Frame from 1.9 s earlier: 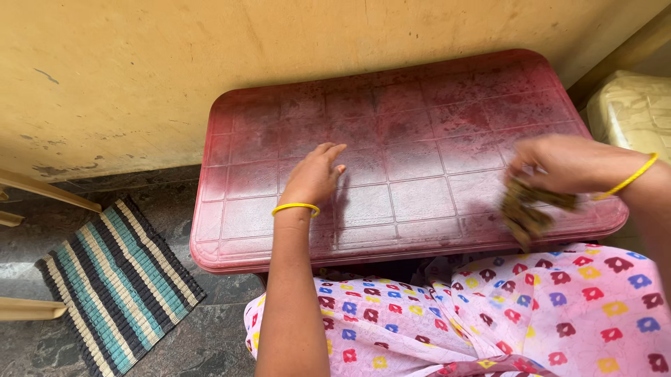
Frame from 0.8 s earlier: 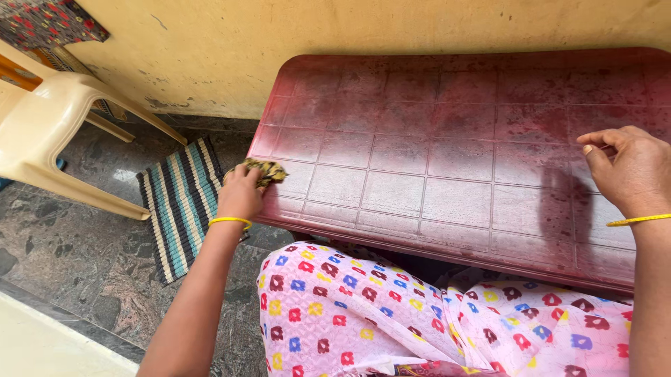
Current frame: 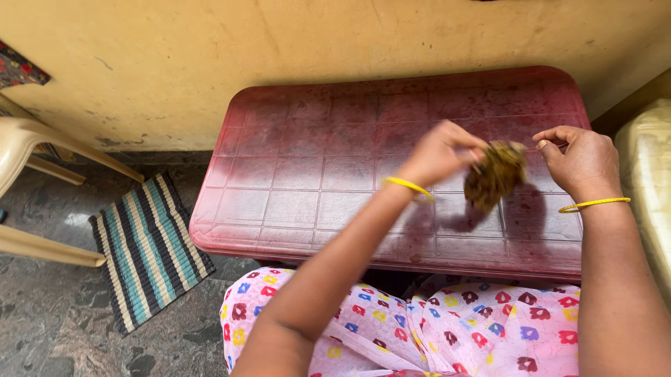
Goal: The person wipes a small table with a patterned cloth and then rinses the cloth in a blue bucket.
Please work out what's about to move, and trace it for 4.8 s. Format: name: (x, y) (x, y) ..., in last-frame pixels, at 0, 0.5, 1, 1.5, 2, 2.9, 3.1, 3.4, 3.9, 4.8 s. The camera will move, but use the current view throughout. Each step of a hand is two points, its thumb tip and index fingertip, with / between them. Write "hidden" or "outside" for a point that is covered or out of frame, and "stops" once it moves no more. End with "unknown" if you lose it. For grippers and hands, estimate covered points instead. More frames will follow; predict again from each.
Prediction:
yellow and black patterned cloth: (494, 174) (393, 125) (332, 109) (240, 168) (456, 186) (371, 201) (491, 214) (445, 169) (426, 151) (391, 207)
left hand: (479, 156)/(482, 147) (422, 160)/(426, 136) (340, 117)/(339, 97) (252, 177)/(241, 156) (461, 214)/(490, 191) (385, 239)/(393, 230) (496, 248)/(524, 227) (398, 165)/(387, 126) (364, 182)/(365, 150) (361, 186)/(360, 155)
right hand: (541, 146)/(540, 141) (532, 153)/(530, 147) (513, 161)/(513, 156) (509, 165)/(508, 158) (521, 171)/(517, 161) (510, 171)/(506, 162) (517, 167)/(513, 156) (548, 140)/(547, 132) (466, 155)/(443, 147) (413, 205)/(402, 195)

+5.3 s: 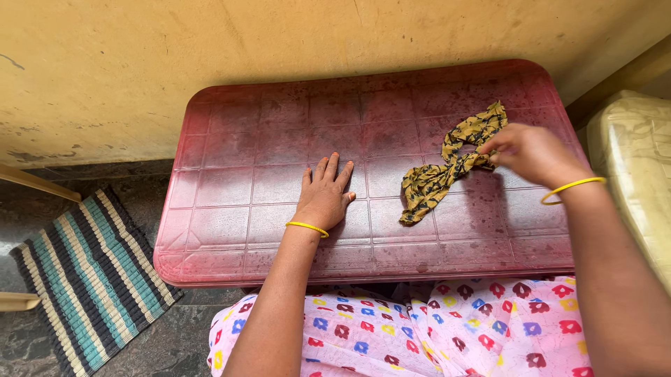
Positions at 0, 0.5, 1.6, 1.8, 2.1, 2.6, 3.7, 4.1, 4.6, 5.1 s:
yellow and black patterned cloth: (453, 162) (485, 144) (361, 126) (463, 71) (557, 118) (575, 203) (502, 147) (307, 161) (312, 197) (372, 134)
left hand: (355, 194)/(351, 162) (355, 191)/(350, 161) (318, 160)/(305, 139) (333, 180)/(324, 152) (334, 190)/(327, 161) (328, 192)/(322, 164) (309, 187)/(303, 172) (291, 168)/(279, 146) (270, 176)/(260, 161) (281, 181)/(271, 169)
right hand: (494, 159)/(488, 149) (519, 121)/(524, 116) (381, 144)/(372, 130) (460, 98)/(464, 83) (541, 149)/(553, 132) (532, 224)/(539, 204) (521, 145)/(532, 146) (319, 191)/(314, 182) (331, 159)/(320, 151) (366, 106)/(374, 108)

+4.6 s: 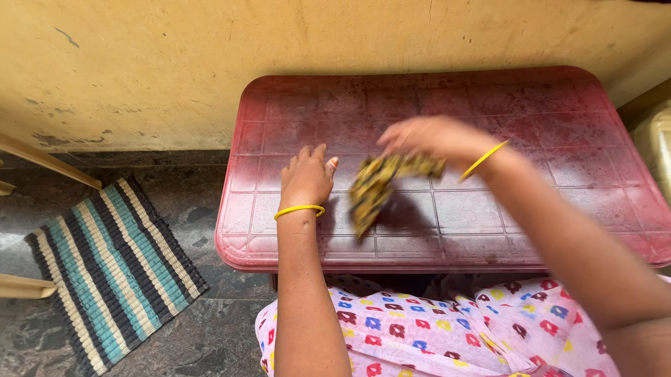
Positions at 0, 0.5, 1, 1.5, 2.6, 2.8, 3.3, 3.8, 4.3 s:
yellow and black patterned cloth: (380, 183) (419, 130) (276, 132) (393, 198) (494, 113) (482, 119) (477, 137) (434, 191) (475, 126)
left hand: (335, 161)/(321, 146) (346, 167)/(332, 155) (348, 135)/(336, 114) (337, 154)/(344, 139) (399, 135)/(410, 116) (425, 167)/(439, 140) (424, 172)/(425, 160) (386, 161)/(390, 156) (507, 162)/(517, 132)
right hand: (406, 146)/(391, 139) (418, 101)/(423, 104) (262, 198)/(252, 193) (463, 211)/(454, 216) (569, 137)/(588, 119) (575, 136)/(580, 117) (535, 155)/(526, 150) (499, 230)/(491, 224) (565, 141)/(564, 132)

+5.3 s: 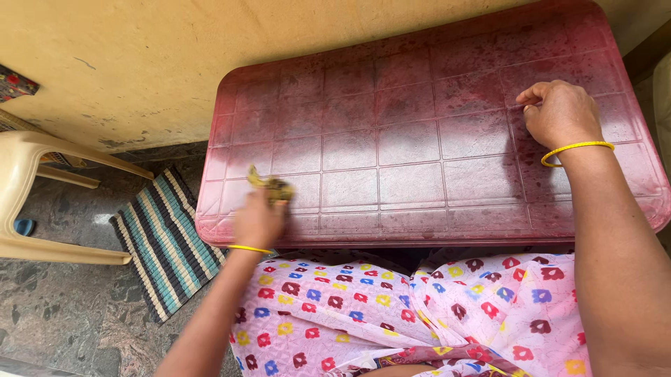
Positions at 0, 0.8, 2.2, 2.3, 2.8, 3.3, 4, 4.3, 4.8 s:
yellow and black patterned cloth: (273, 188) (273, 159) (367, 168) (408, 133) (562, 143) (412, 192) (374, 151) (381, 114) (601, 46)
left hand: (288, 203)/(269, 191) (227, 164)/(217, 159) (341, 136)/(335, 119) (348, 146)/(339, 121) (355, 162)/(349, 129) stops
right hand: (530, 110)/(522, 104) (525, 112)/(521, 104) (393, 183)/(391, 174) (431, 148)/(432, 137) (529, 175)/(568, 158) (413, 189)/(419, 186) (376, 207)/(372, 192) (412, 138)/(407, 128) (587, 86)/(605, 71)

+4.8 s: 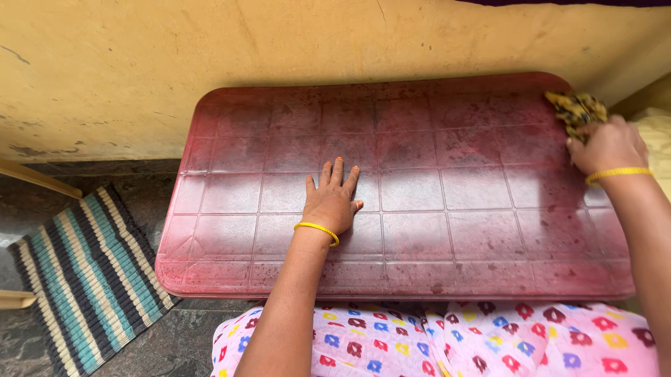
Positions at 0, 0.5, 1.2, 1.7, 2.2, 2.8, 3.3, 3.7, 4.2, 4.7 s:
yellow and black patterned cloth: (579, 112) (577, 202) (313, 199) (471, 103) (280, 109) (193, 308) (459, 290) (290, 229) (424, 113) (598, 192)
left hand: (362, 202)/(355, 166) (348, 206)/(342, 176) (283, 193)/(274, 202) (268, 193)/(257, 195) (257, 163)/(239, 137) (266, 164)/(250, 136) (259, 163)/(247, 137) (244, 151)/(231, 131) (304, 197)/(299, 177) (307, 202)/(301, 189)
right hand: (567, 144)/(580, 133) (536, 225)/(536, 207) (348, 195)/(334, 185) (477, 91)/(489, 91) (291, 158)/(293, 139) (237, 311)/(225, 298) (458, 292)/(453, 289) (297, 215)/(290, 206) (439, 130)/(442, 119) (576, 236)/(581, 222)

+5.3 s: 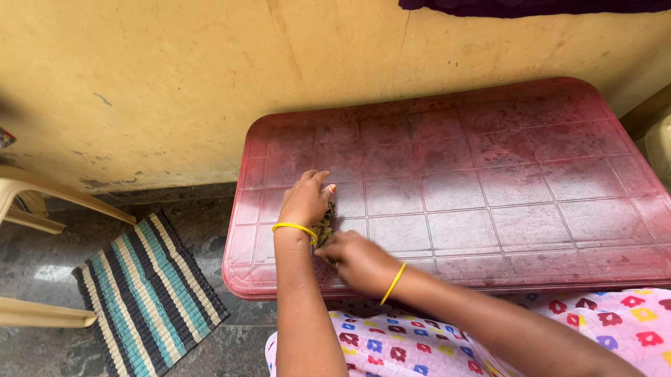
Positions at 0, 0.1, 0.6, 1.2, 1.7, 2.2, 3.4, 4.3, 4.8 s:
yellow and black patterned cloth: (324, 228) (356, 230) (467, 167) (347, 163) (253, 227) (551, 204) (305, 218) (482, 181) (584, 148)
left hand: (332, 187)/(324, 171) (328, 181)/(319, 165) (437, 189)/(440, 165) (350, 189)/(338, 161) (278, 245)/(265, 224) (535, 248)/(556, 223) (339, 229)/(329, 240) (400, 193)/(388, 170) (398, 203)/(390, 172)
right hand: (342, 261)/(323, 249) (371, 229)/(355, 215) (563, 145)/(565, 137) (574, 145)/(577, 136) (567, 152)/(574, 143) (579, 149)/(584, 140) (544, 168)/(544, 154) (515, 172)/(510, 159) (586, 178)/(595, 155)

